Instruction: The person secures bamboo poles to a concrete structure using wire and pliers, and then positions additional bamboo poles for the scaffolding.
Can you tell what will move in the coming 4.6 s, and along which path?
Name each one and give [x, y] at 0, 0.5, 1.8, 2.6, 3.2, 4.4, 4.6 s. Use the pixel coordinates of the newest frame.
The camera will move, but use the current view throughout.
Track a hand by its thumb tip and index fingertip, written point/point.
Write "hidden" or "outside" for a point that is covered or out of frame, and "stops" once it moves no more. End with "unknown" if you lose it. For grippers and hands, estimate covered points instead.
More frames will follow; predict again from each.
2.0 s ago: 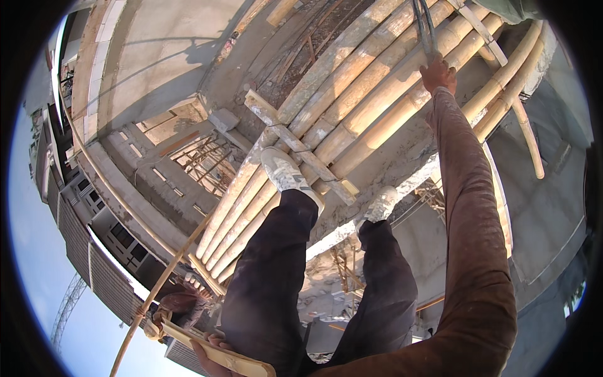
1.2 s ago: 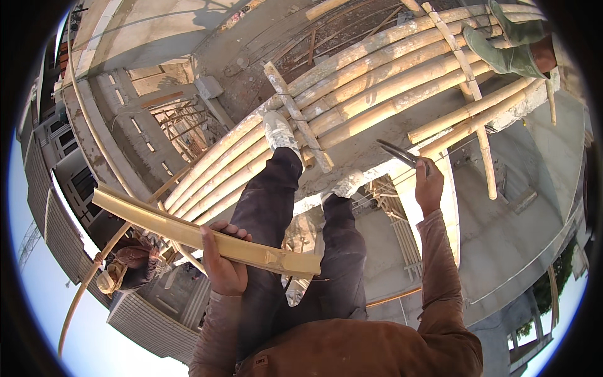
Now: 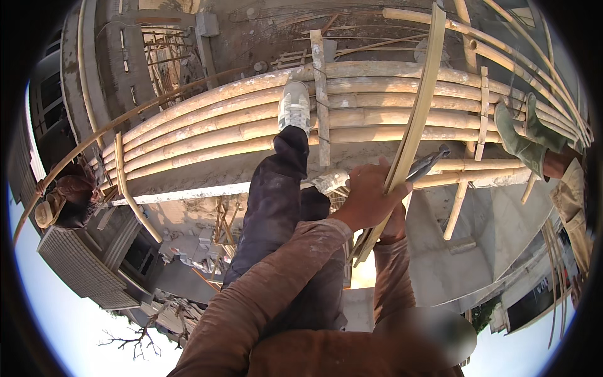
metal pliers: [424, 165] [387, 164] hidden [385, 171] [406, 108] [408, 117] [394, 118]
short split bamboo slats: [411, 141] [460, 145] [438, 198] [351, 141] [340, 120] [172, 95] [212, 105]
left hand: [407, 189]/[399, 181] [417, 203]/[414, 182] [396, 218]/[412, 177] [375, 164]/[367, 170] [372, 157]/[362, 155] [202, 79]/[191, 87] [228, 131]/[212, 131]
right hand: [392, 189]/[382, 174] [344, 204]/[353, 198] unknown

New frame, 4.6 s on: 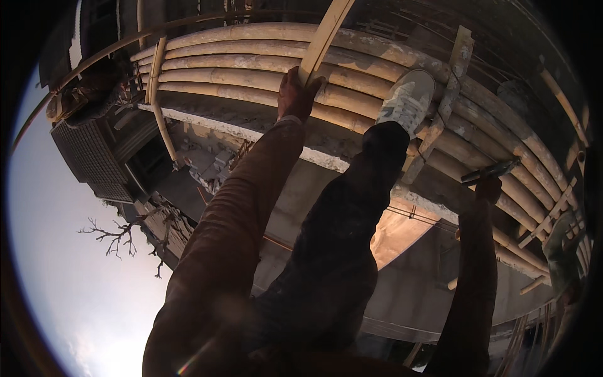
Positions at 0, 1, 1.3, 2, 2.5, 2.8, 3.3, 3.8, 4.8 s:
metal pliers: [492, 172] [504, 173] [505, 172] [505, 169] [503, 162] [503, 160] [492, 175] [476, 188] [519, 186]
short split bamboo slats: [321, 40] [377, 52] [455, 94] stops
left hand: [323, 81]/[301, 70] [379, 70]/[357, 41] [462, 120]/[466, 86] [439, 163]/[468, 127] [430, 157]/[467, 122] [425, 149]/[466, 116] [423, 142]/[466, 109] [423, 145]/[465, 111] [427, 155]/[467, 121]
right hand: [483, 168]/[488, 177] [484, 172]/[492, 181] [484, 172]/[494, 182] [482, 169]/[492, 180] [480, 170]/[492, 174] [482, 169]/[491, 172] [475, 185]/[477, 185] [462, 198]/[460, 199] [506, 193]/[517, 204]

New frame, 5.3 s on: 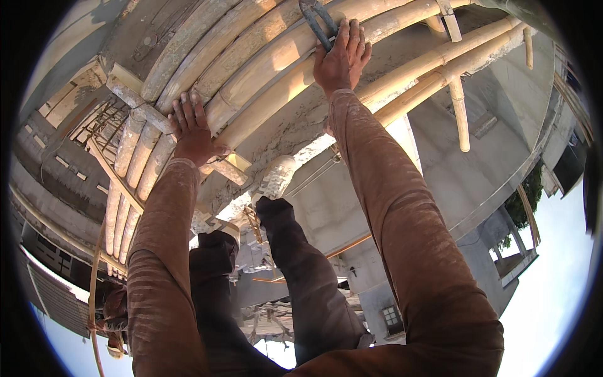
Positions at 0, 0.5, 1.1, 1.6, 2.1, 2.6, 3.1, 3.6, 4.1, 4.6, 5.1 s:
metal pliers: [318, 19] [309, 21] [312, 22] [315, 22] [308, 25] [299, 23] [303, 19] [309, 19] [373, 51] [377, 53] [360, 41]
left hand: [225, 150]/[194, 97] [224, 153]/[191, 102] [229, 151]/[192, 100] [230, 150]/[195, 100] [230, 153]/[192, 102] [223, 152]/[182, 102] [208, 124]/[187, 90] [180, 91]/[179, 76] [188, 92]/[180, 80] [195, 89]/[187, 81] [182, 106]/[164, 75]

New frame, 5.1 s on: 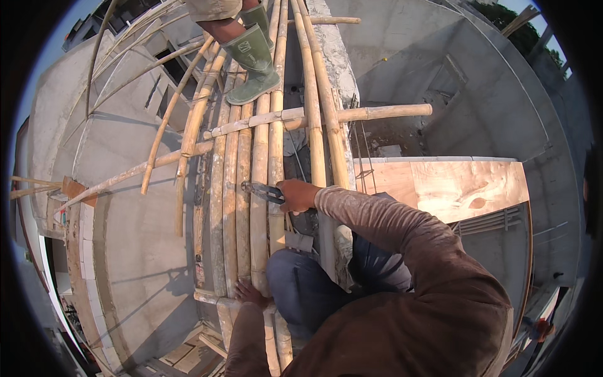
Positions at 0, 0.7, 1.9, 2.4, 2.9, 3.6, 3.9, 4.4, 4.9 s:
metal pliers: [265, 191] [302, 198] [283, 219] [283, 230] [286, 227] [287, 223] [283, 219] [286, 220] [292, 217]
left hand: [267, 295]/[239, 277] [269, 283]/[249, 273] [256, 280]/[251, 271] [272, 282]/[257, 274] [269, 280]/[256, 273] [272, 282]/[258, 274] [297, 291]/[258, 274] [295, 290]/[258, 274] [283, 277]/[260, 267]
right hand: [284, 211]/[287, 199] [320, 213]/[321, 204] [303, 223]/[299, 219] [304, 235]/[304, 232] [305, 233]/[304, 229] [302, 230]/[306, 224] [299, 226]/[305, 221] [299, 229]/[306, 223] [307, 225]/[312, 220]

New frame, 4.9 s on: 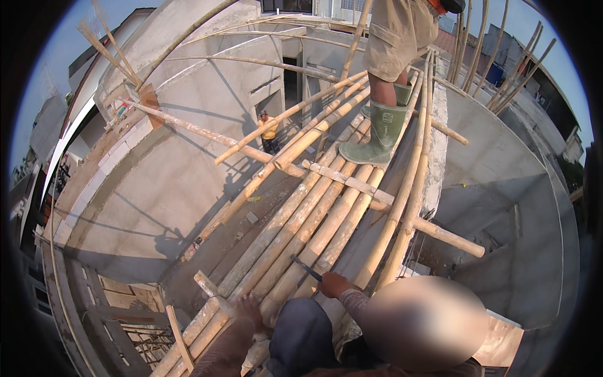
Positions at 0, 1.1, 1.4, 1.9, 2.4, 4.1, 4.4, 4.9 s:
metal pliers: [310, 270] [301, 273] [300, 271] [367, 144] [312, 238] [314, 235] [316, 239] [310, 243]
left hand: [263, 314]/[250, 294] [248, 304]/[244, 296] [246, 304]/[243, 297] [273, 328]/[249, 294] [271, 335]/[245, 300] [266, 335]/[241, 300] [263, 334]/[240, 298] [256, 332]/[238, 298]
right hand: [319, 285]/[325, 283] [309, 288]/[314, 286] [307, 285]/[316, 286] [365, 139]/[359, 146] [319, 258]/[318, 260] [320, 252]/[327, 253] [320, 255]/[327, 253] [315, 259]/[326, 255]

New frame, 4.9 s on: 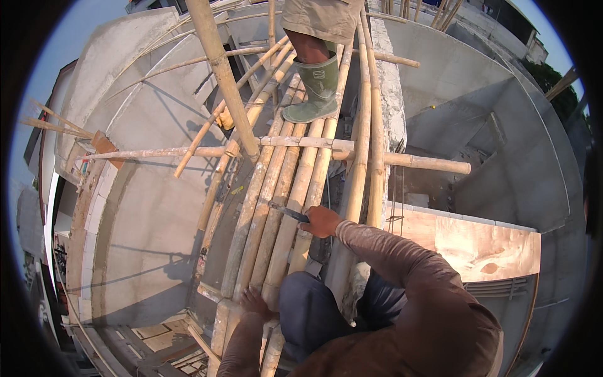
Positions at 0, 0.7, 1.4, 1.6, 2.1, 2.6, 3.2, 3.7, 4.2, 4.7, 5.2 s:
metal pliers: [292, 213] [295, 219] [291, 211] [297, 214] [300, 224] [282, 228] [281, 233] [280, 237] [284, 243] [285, 238] [287, 239]
left hand: [278, 313]/[251, 286] [280, 315]/[250, 286] [272, 314]/[244, 287] [275, 313]/[246, 286] [288, 306]/[255, 287] [280, 289]/[253, 283] [277, 291]/[252, 282] [281, 294]/[253, 284] stops
right hand: [301, 226]/[312, 219] [306, 231]/[316, 222] [303, 225]/[314, 222] [309, 226]/[317, 220] [309, 235]/[316, 227] [299, 238]/[296, 223] [287, 242]/[287, 221] [288, 247]/[287, 224] [292, 254]/[289, 231] [294, 248]/[288, 225] [295, 248]/[290, 226]

